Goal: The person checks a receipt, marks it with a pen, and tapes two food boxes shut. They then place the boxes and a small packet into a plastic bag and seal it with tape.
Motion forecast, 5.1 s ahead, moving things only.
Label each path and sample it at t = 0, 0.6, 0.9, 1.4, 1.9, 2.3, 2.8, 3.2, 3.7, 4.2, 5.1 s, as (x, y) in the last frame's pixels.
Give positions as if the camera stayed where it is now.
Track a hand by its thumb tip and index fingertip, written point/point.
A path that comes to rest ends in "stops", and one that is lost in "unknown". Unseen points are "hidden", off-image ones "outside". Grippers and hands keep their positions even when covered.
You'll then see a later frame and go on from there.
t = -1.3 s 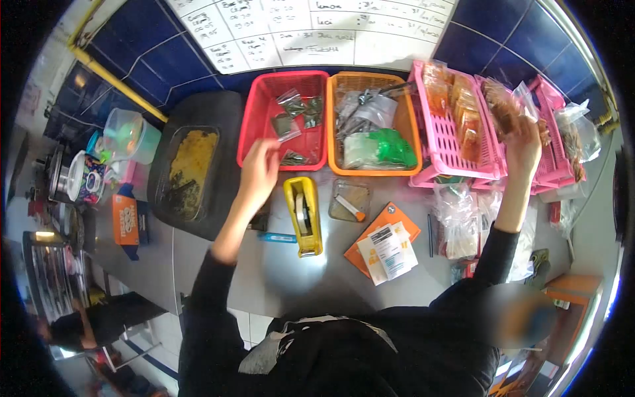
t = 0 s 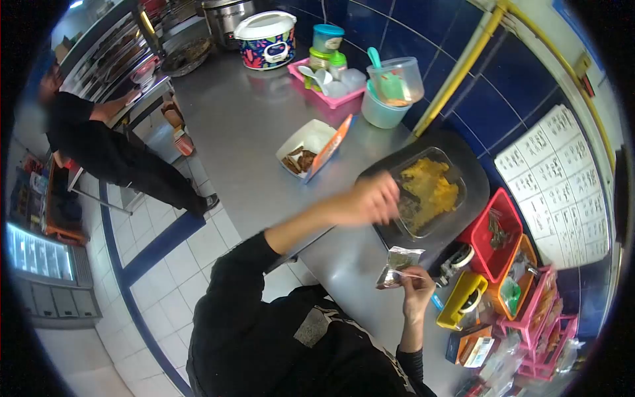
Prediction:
orange and white food box: (314, 151) (331, 184) (346, 215) (365, 261) (392, 277) stops
clear packet of green seasoning: (402, 261) (364, 292) (377, 263) stops
clear packet of brown seasoning: (391, 279) (355, 300) hidden hidden hidden hidden hidden hidden hidden hidden hidden
blue highlighter pen: hidden hidden hidden (440, 301) (418, 340) (473, 396) (479, 375) (477, 361) (475, 362) (474, 365) (475, 371)
left hand: (388, 208)/(392, 193) (307, 170)/(304, 159) (328, 192)/(318, 176) (348, 261)/(337, 245) (421, 335)/(433, 327) (451, 370)/(449, 363) (473, 361)/(484, 354) stops
right hand: (402, 273)/(405, 271) (366, 298)/(370, 294) (376, 270)/(381, 260) (432, 288)/(437, 283) (432, 345)/(444, 338) (484, 393)/(481, 392) (489, 377)/(489, 375) (485, 361)/(484, 362) (485, 363)/(483, 364) (483, 364)/(482, 365) (484, 371)/(483, 371)

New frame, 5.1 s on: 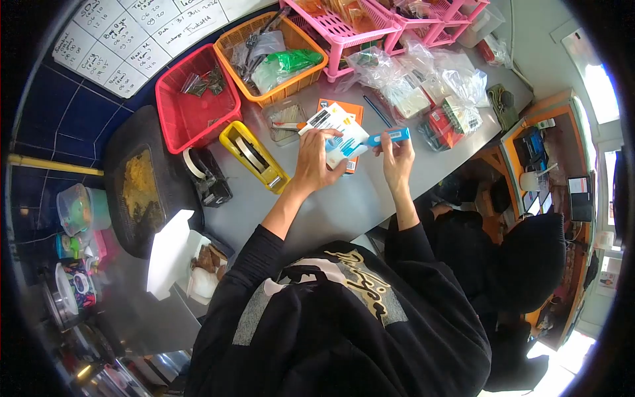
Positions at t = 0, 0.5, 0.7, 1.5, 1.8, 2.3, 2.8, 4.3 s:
orange and white food box: (195, 266) (195, 266) (195, 266) (188, 269) (191, 270) (200, 272) (209, 271) (212, 262)
blue highlighter pen: (385, 138) (345, 154) (320, 173) (333, 209) stops
left hand: (345, 157)/(336, 134) (327, 172)/(321, 157) (304, 204)/(287, 180) (158, 281)/(159, 279) (159, 287)/(155, 278) (180, 298)/(170, 287) (190, 283)/(181, 274) (224, 282)/(201, 263)
right hand: (383, 132)/(385, 130) (335, 157)/(334, 151) (295, 186)/(301, 182) (168, 241)/(159, 233) (170, 234)/(167, 224) (202, 255)/(194, 245) (223, 262)/(196, 247) (283, 185)/(286, 185)

